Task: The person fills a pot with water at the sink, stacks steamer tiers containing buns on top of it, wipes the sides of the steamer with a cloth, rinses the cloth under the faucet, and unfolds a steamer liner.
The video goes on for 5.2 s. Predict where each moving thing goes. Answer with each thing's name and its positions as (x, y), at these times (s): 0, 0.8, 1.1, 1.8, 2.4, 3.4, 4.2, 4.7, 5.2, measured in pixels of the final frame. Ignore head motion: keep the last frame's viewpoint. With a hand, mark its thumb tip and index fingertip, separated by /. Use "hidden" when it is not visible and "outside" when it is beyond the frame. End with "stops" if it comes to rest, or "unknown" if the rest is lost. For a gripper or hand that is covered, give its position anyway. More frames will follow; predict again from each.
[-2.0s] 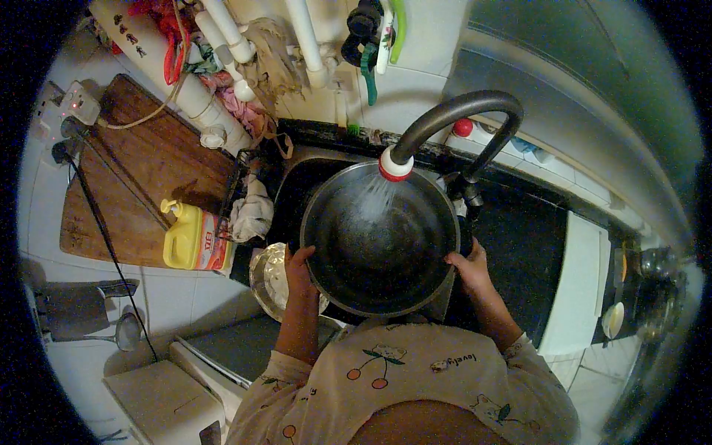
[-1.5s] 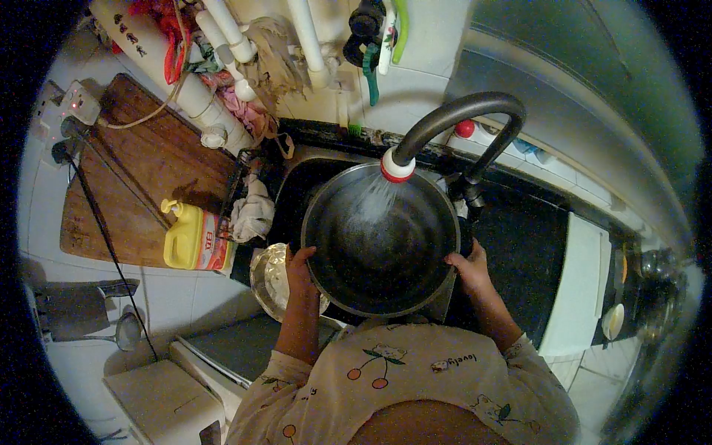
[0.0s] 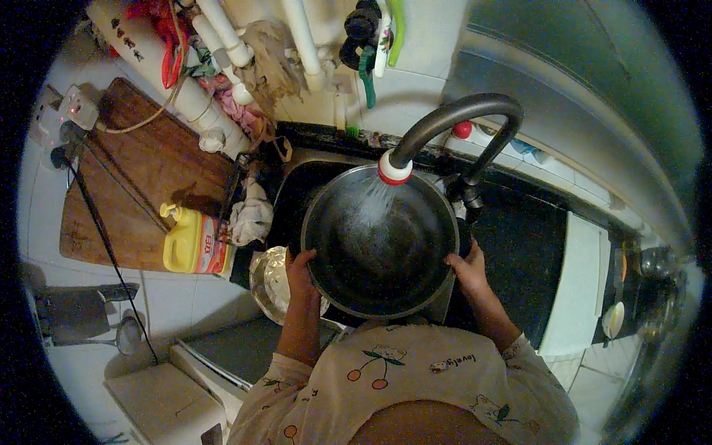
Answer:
left hand: (314, 253)/(305, 235) (314, 252)/(305, 233) (314, 252)/(306, 233) (314, 252)/(306, 234) (314, 251)/(305, 232) (313, 252)/(304, 235) (311, 250)/(301, 232) (308, 249)/(296, 236) (303, 251)/(290, 236)
right hand: (448, 256)/(458, 234) (450, 255)/(461, 229) (448, 255)/(461, 229) (449, 256)/(461, 230) (449, 254)/(462, 229) (447, 255)/(463, 227) (444, 254)/(464, 227) (443, 249)/(463, 225) (440, 246)/(459, 219)

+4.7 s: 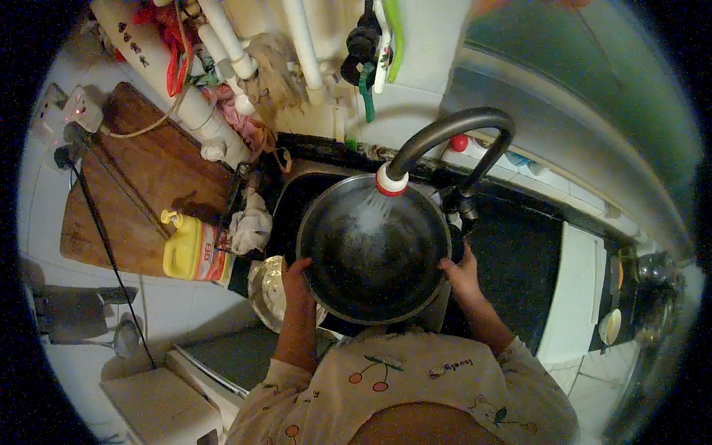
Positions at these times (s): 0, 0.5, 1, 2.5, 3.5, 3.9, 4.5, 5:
wide dark pot with two handles: (374, 250) (369, 249) (371, 246) (429, 315) (530, 285) (531, 279) (538, 275) (530, 287)
left hand: (309, 260)/(296, 247) (304, 262)/(291, 246) (307, 259)/(294, 243) (345, 330)/(335, 304) (497, 250)/(492, 238) (463, 295)/(467, 287) (503, 348)/(508, 333) (484, 217)/(477, 218)
right hand: (441, 260)/(460, 237) (437, 257)/(456, 231) (440, 254)/(461, 230) (493, 332)/(507, 308) (555, 327)/(560, 317) (566, 318)/(555, 308) (564, 317)/(556, 304) (536, 342)/(529, 334)

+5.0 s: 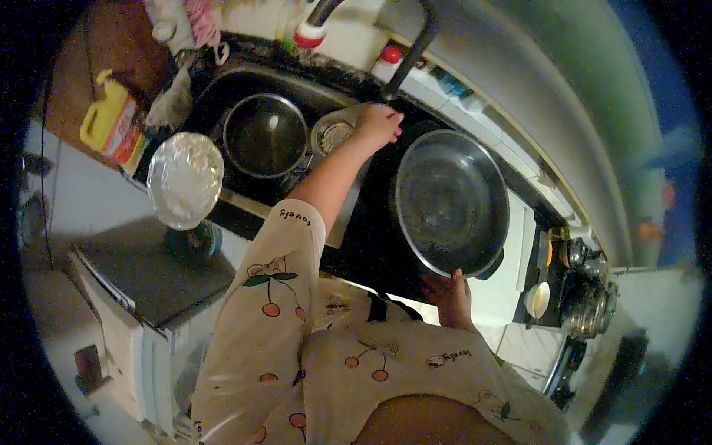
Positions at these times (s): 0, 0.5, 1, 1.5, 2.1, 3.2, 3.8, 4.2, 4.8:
wide dark pot with two handles: (451, 205) (452, 206) (452, 213) (455, 214) (457, 218) (456, 223) stops
left hand: (404, 115)/(396, 120) (397, 149)/(390, 150) (400, 258)/(397, 253) (405, 266)/(395, 264) (438, 315)/(441, 294) (390, 244)/(394, 225) (388, 237)/(393, 218) (392, 253)/(391, 230) (453, 309)/(444, 300)
right hand: (458, 271)/(448, 266) (476, 267)/(465, 262) (507, 225)/(495, 226) (509, 199)/(497, 200) (497, 187)/(493, 182) (527, 218)/(509, 209) (524, 217)/(504, 213) (515, 214)/(502, 215) (478, 148)/(475, 145)

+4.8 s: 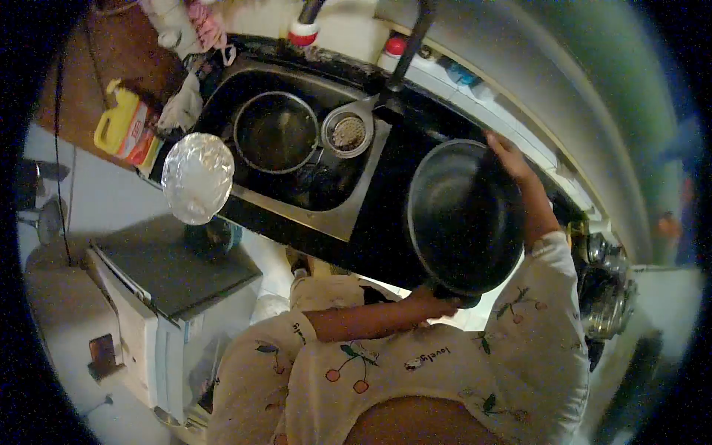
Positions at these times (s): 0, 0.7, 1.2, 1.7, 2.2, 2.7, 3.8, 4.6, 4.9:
wide dark pot with two handles: (465, 217) (464, 218) (464, 211) (457, 205) (454, 211) (456, 210) (465, 205) (476, 205) (476, 205)
left hand: (460, 305)/(453, 295) (412, 237)/(398, 236) (414, 133)/(411, 138) (479, 130)/(471, 121) (370, 184)/(390, 192) (375, 206)/(387, 208) (386, 160)/(394, 169) (516, 421)/(532, 415) (548, 365)/(563, 356)
right hand: (488, 137)/(486, 134) (518, 184)/(514, 190) (519, 255)/(509, 256) (476, 292)/(468, 291) (472, 289)/(467, 282) (475, 289)/(467, 281) (444, 297)/(440, 295) (528, 389)/(530, 372) (559, 392)/(559, 378)

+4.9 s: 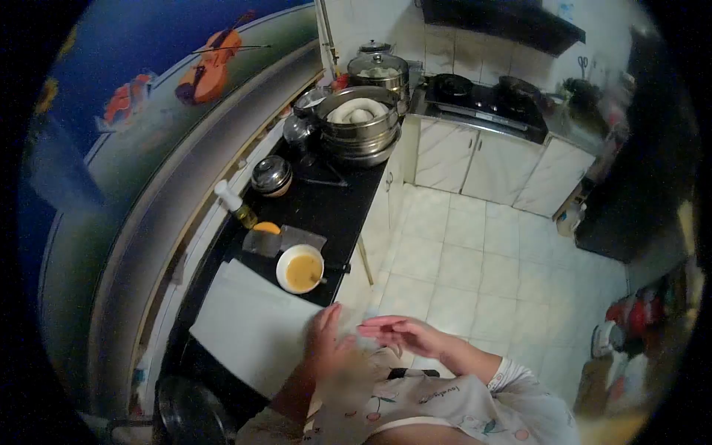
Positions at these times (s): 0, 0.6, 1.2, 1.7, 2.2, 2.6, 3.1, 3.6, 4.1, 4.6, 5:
steel steamer tier with ring-shaped dough: (358, 115) (358, 115) (355, 106) (322, 147) (245, 371) (189, 412) (182, 421) stops
left hand: (350, 336)/(341, 308) (320, 131)/(316, 141) (322, 110)/(315, 113) (290, 168)/(268, 178) (240, 436)/(223, 439) outside (226, 437)/outside (232, 438)/outside (237, 444)/outside outside outside
right hand: (393, 326)/(369, 323) (435, 147)/(430, 154) (390, 82)/(388, 84) (363, 98)/(356, 100) (252, 296)/(241, 286) (159, 355)/(158, 355) (141, 387)/(143, 386) (143, 394)/(144, 391) (145, 390)/(145, 389) (137, 368)/(140, 367) (278, 320)/(267, 321)

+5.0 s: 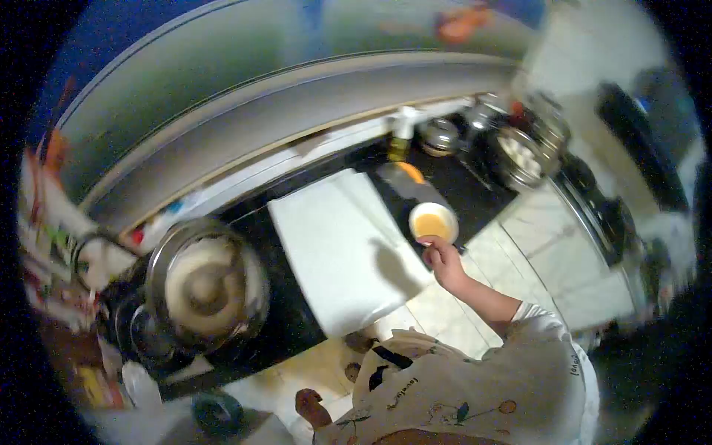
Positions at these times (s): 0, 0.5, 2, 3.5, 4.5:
steel steamer tier with square white buns: (518, 157) (518, 157) (529, 136) (283, 316) (191, 273)
left hand: (303, 384)/(314, 390) (456, 266)/(449, 266) (518, 126)/(516, 128) (325, 411)/(308, 407) (183, 338)/(196, 336)
right hand: (433, 248)/(421, 243) (533, 229)/(530, 228) (545, 134)/(543, 134) (266, 217)/(244, 215) (165, 204)/(163, 206)

